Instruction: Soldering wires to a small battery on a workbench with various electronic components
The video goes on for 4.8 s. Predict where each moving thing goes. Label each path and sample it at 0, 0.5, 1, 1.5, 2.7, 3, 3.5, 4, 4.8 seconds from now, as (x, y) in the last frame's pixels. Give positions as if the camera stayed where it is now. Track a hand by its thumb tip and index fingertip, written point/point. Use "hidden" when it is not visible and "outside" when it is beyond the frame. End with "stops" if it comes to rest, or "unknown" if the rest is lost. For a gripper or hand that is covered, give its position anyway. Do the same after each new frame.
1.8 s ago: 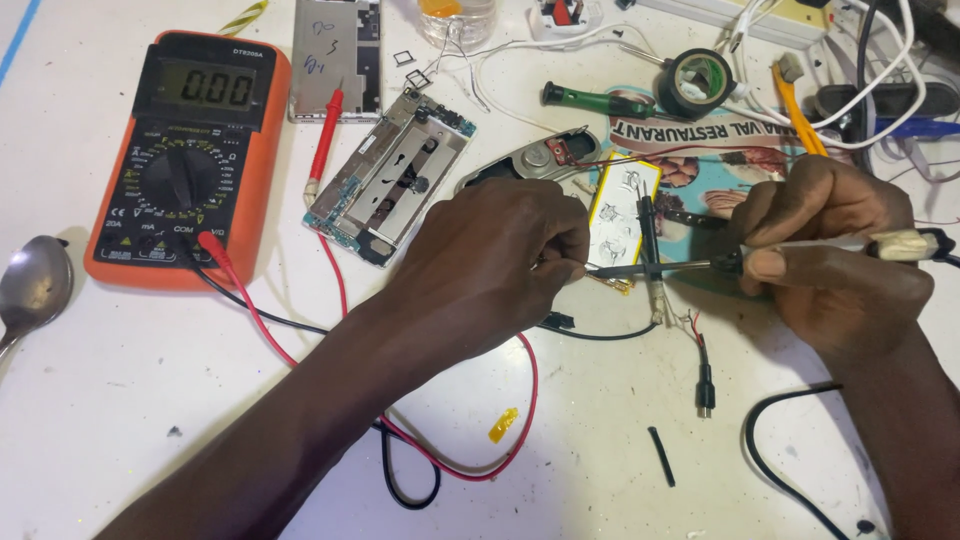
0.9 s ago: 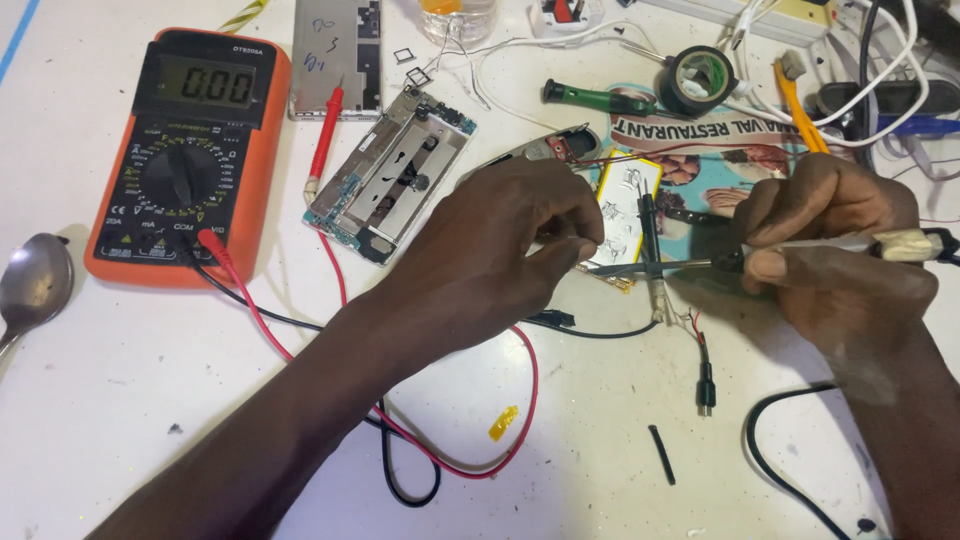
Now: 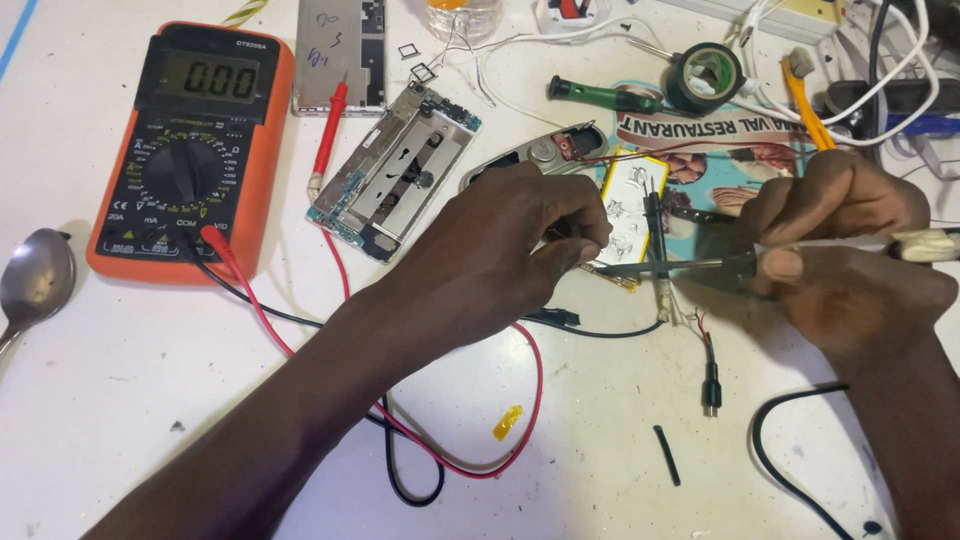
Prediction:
left hand: (581, 250)/(586, 262) (566, 258)/(589, 271) (547, 269)/(567, 284) (544, 277)/(575, 296) (554, 263)/(579, 280) (575, 265)/(598, 244) (548, 259)/(592, 236) (550, 273)/(592, 234) (558, 243)/(604, 244)
right hand: (780, 269)/(788, 237) (782, 260)/(791, 239) (780, 259)/(789, 238) (781, 256)/(784, 240) (765, 256)/(781, 242) (784, 258)/(798, 236) (777, 265)/(793, 236) (773, 268)/(786, 243) (782, 258)/(800, 237)

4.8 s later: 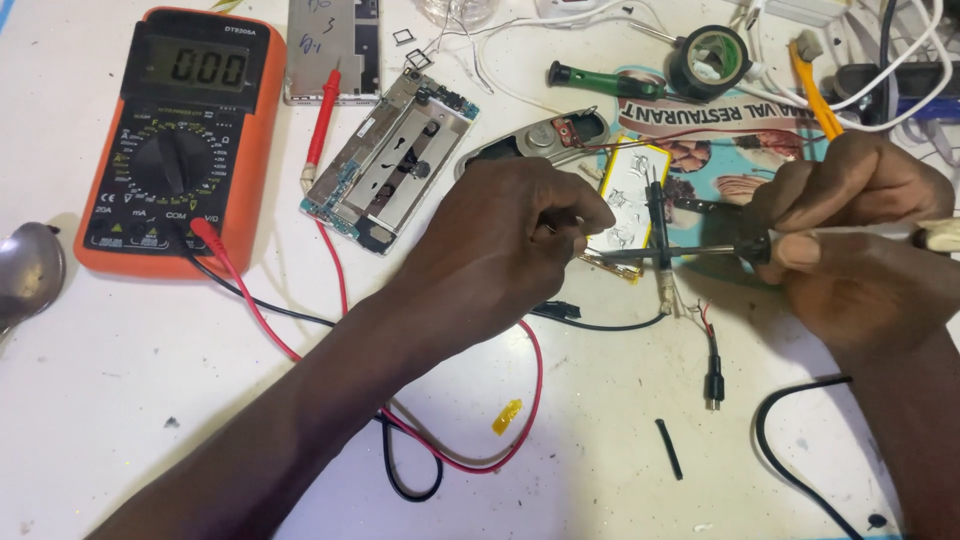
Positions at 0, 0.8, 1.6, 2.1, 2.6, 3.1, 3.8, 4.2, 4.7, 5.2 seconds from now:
soldering iron: (787, 245) (780, 252) (776, 255) (780, 251) (770, 257) (771, 259) (775, 251) (773, 245) (805, 154) (729, 164)
black multimeter probe: (658, 239) (658, 239) (658, 239) (658, 239) (658, 239) (658, 239) (658, 239) (658, 239) (658, 239) (659, 212)
left hand: (559, 234)/(606, 234) (558, 244)/(582, 261) (558, 239)/(593, 244) (561, 239)/(592, 249) (555, 241)/(594, 242) (539, 231)/(593, 237) (529, 228)/(589, 220) (479, 229)/(499, 223) (518, 239)/(543, 256) (542, 244)/(551, 258)
right hand: (789, 247)/(808, 226) (789, 276)/(798, 235) (772, 273)/(806, 239) (779, 263)/(811, 232) (769, 270)/(801, 242) (768, 273)/(789, 239) (776, 266)/(797, 235) (779, 249)/(798, 229) (879, 129)/(785, 124) (663, 229)/(684, 141)

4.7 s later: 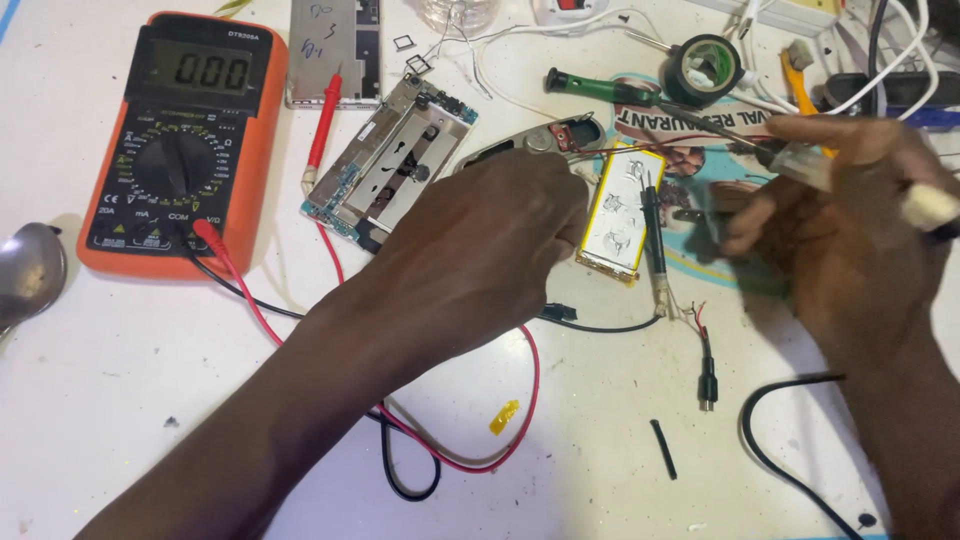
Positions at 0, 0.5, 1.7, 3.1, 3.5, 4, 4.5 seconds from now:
soldering iron: (792, 160) (719, 169) (801, 163) (629, 248) (658, 220) (641, 218) (630, 224)
white battery with yellow edges: (621, 210) (617, 213) (702, 199) (573, 274) stops
thin solder wire: hidden hidden hidden (554, 167) (579, 262) (572, 278) (565, 277)
black multimeter probe: (654, 243) (651, 216) (737, 300) hidden hidden hidden hidden
black USB plug with stripped wires: (706, 375) (710, 376) (743, 371) stops
left hand: (513, 242)/(538, 259) (537, 247)/(546, 261) (480, 227)/(529, 210) (538, 172)/(551, 179) (555, 254)/(559, 271) (513, 270)/(536, 296) (487, 280)/(519, 310)
right hand: (861, 137)/(772, 131) (656, 232)/(675, 147) (756, 182)/(780, 151) (593, 311)/(597, 260) (616, 276)/(631, 235) (604, 273)/(621, 230) (586, 291)/(603, 236)

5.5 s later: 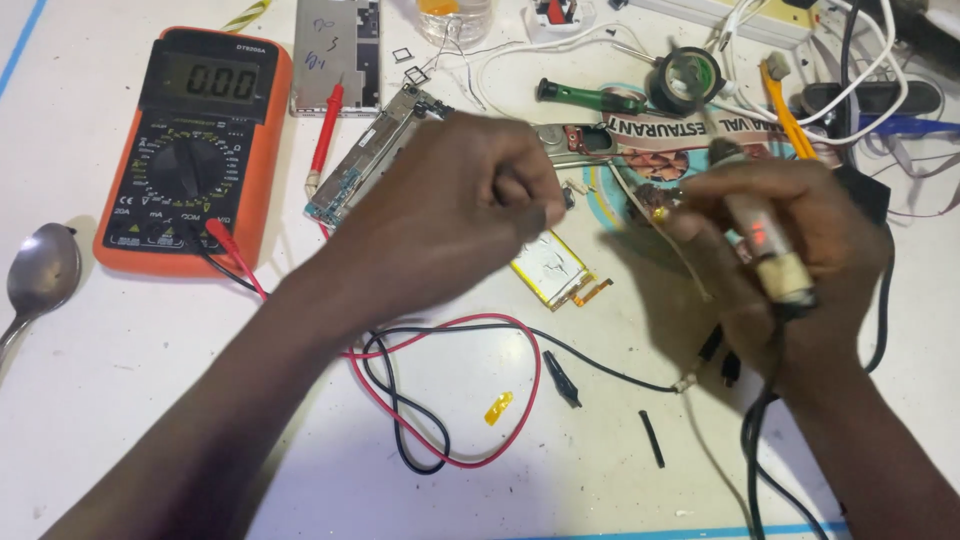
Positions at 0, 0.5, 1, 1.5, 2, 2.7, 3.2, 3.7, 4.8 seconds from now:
soldering iron: (735, 177) (825, 176) (744, 275) (736, 284) (732, 285) (732, 285) (729, 282) (730, 282) (736, 303)
left hand: (552, 208)/(560, 226) (517, 263)/(564, 293) (496, 286)/(531, 307) (492, 292)/(522, 314) (494, 307)/(519, 310) (483, 308)/(519, 307) (493, 310)/(523, 312) (509, 292)/(527, 309) (481, 274)/(522, 299)
right hand: (683, 216)/(701, 189) (909, 154)/(829, 150) (757, 257)/(771, 254) (723, 262)/(751, 290) (732, 262)/(763, 265) (718, 240)/(727, 278) (742, 266)/(760, 260) (738, 266)/(758, 260) (738, 296)/(791, 287)

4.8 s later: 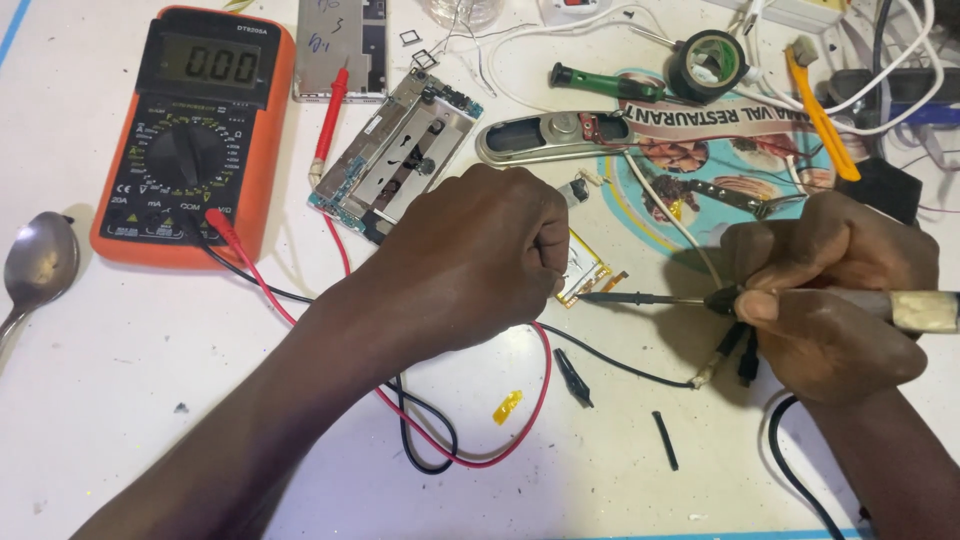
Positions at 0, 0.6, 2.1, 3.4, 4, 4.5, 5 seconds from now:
soldering iron: (758, 303) (756, 194) (746, 186) (792, 230) (759, 262) (757, 264) (753, 268)
thin solder wire: (567, 279) (666, 251) (670, 237) (574, 299) stops
left hand: (490, 270)/(532, 297) (656, 261)/(654, 259) (658, 242)/(662, 252) (506, 292)/(523, 313) (497, 288)/(517, 318) (492, 293)/(515, 310) (492, 293)/(513, 298)
right hand: (760, 296)/(817, 288) (772, 220)/(772, 168) (678, 254)/(707, 192) (799, 227)/(779, 205) (766, 244)/(768, 246) (760, 246)/(764, 246) (757, 255)/(770, 249)

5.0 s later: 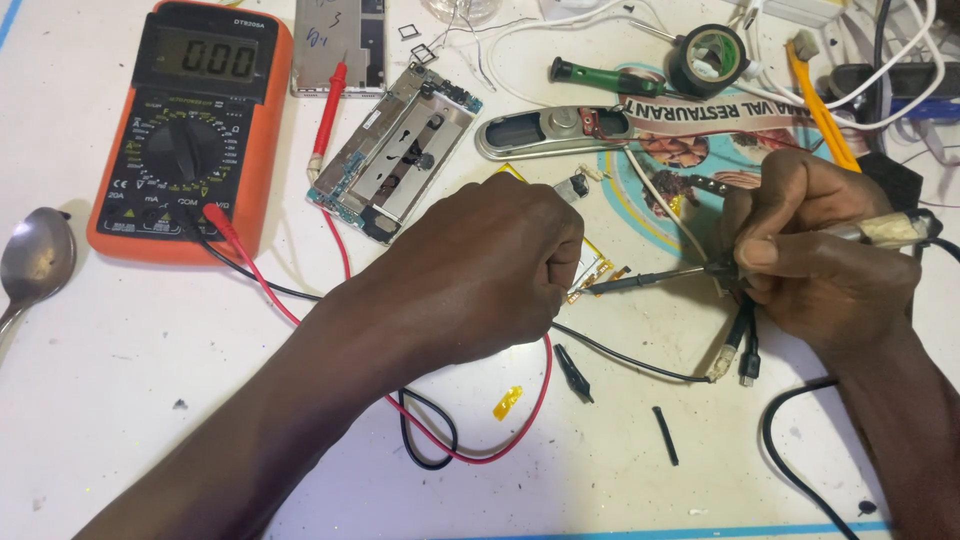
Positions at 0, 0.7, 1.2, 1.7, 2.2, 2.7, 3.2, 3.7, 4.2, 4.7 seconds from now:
left hand: (493, 285)/(514, 289) (500, 279)/(528, 302) (504, 279)/(531, 301) (514, 292)/(537, 309) (514, 285)/(534, 305) (504, 284)/(536, 306) (503, 279)/(530, 302) (493, 293)/(521, 299) stops

